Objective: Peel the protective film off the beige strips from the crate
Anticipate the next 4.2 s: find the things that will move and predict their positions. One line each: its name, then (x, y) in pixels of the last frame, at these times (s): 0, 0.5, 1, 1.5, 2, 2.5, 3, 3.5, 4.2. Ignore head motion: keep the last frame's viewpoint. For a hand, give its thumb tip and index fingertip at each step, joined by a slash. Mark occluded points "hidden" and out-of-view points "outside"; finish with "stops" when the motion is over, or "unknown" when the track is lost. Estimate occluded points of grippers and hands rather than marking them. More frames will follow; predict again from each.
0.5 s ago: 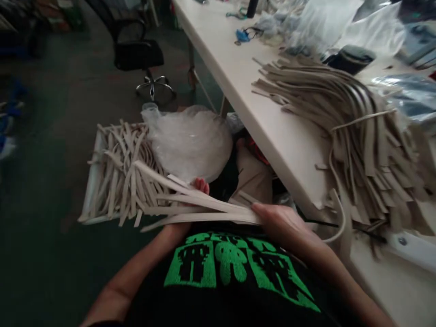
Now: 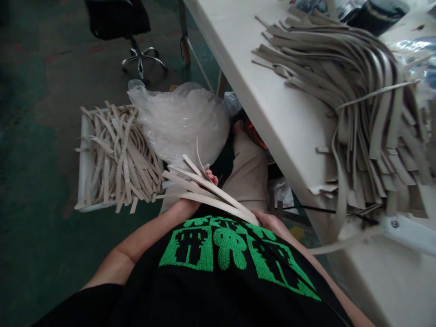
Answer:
bunch of beige strips: (218, 197) (212, 181) (214, 183) (208, 185) (207, 176) (215, 178) (216, 175) (212, 159) (196, 179)
thin clear plastic film sleeve: (173, 187) (176, 180) (181, 172) (182, 157) (186, 159) (166, 155) (178, 164) (128, 158) (150, 173)
left hand: (204, 172)/(205, 169) (203, 185)/(207, 182) (192, 169)/(199, 164) (182, 154)/(186, 156) (196, 159)/(199, 161) (168, 151)/(169, 153) (186, 163)/(185, 165) (133, 154)/(134, 158) (154, 169)/(155, 174)
right hand: (250, 230)/(248, 222) (229, 197)/(228, 195) (218, 200)/(218, 196) (231, 212)/(225, 207) (193, 183)/(197, 188) (219, 185)/(212, 196) (206, 180)/(209, 184) (206, 175)/(212, 180) (198, 198)/(209, 196)

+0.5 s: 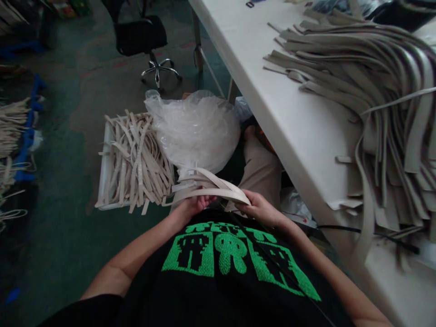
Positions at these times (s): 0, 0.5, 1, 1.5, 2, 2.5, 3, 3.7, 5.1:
bunch of beige strips: (219, 189) (221, 191) (214, 193) (214, 184) (221, 186) (223, 183) (219, 167) (202, 186) (192, 175)
thin clear plastic film sleeve: (184, 186) (189, 178) (189, 164) (193, 167) (174, 162) (186, 172) (140, 165) (159, 179) (163, 177)
left hand: (210, 192)/(214, 190) (200, 175)/(207, 171) (190, 162)/(193, 163) (202, 168)/(206, 168) (176, 159)/(177, 161) (193, 171)/(192, 172) (144, 161)/(146, 165) (163, 175)/(164, 180) (174, 180)/(179, 177)
right hand: (235, 207)/(235, 204) (225, 209)/(224, 204) (238, 222)/(232, 216) (199, 191)/(203, 196) (225, 194)/(218, 204) (213, 188)/(216, 191) (212, 184)/(219, 188) (204, 206)/(215, 204) (188, 190)/(195, 193)

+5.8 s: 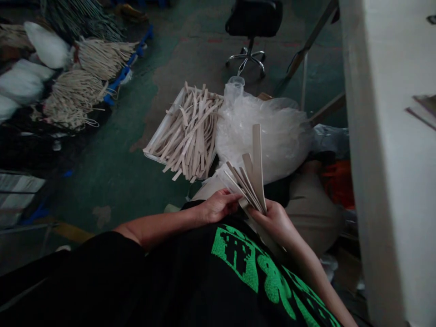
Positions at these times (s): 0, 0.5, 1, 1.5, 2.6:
bunch of beige strips: (253, 193) (260, 196) (252, 191) (249, 178) (273, 195)
thin clear plastic film sleeve: (226, 180) (220, 179) (213, 168) (224, 172) (236, 181)
left hand: (244, 195)/(240, 193) (237, 192)/(233, 190) (238, 192)/(235, 190) (240, 192)/(239, 191) (253, 197)/(251, 194)
right hand: (249, 209)/(249, 214) (255, 217)/(266, 227) (241, 204)/(250, 213) (243, 198)/(249, 206) (262, 210)/(273, 223)

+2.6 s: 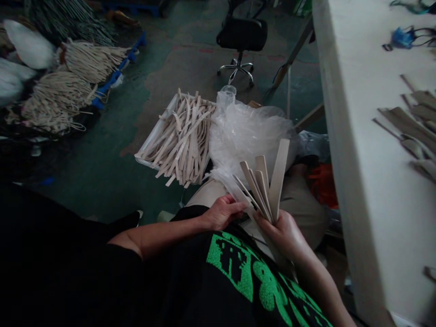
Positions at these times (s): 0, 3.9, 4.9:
bunch of beige strips: (264, 198) (290, 190) (262, 183)
thin clear plastic film sleeve: (230, 185) (206, 185) hidden
left hand: (246, 200)/(244, 198) (207, 149)/(206, 153) unknown
right hand: (255, 213)/(265, 225) (271, 197)/(269, 208) unknown

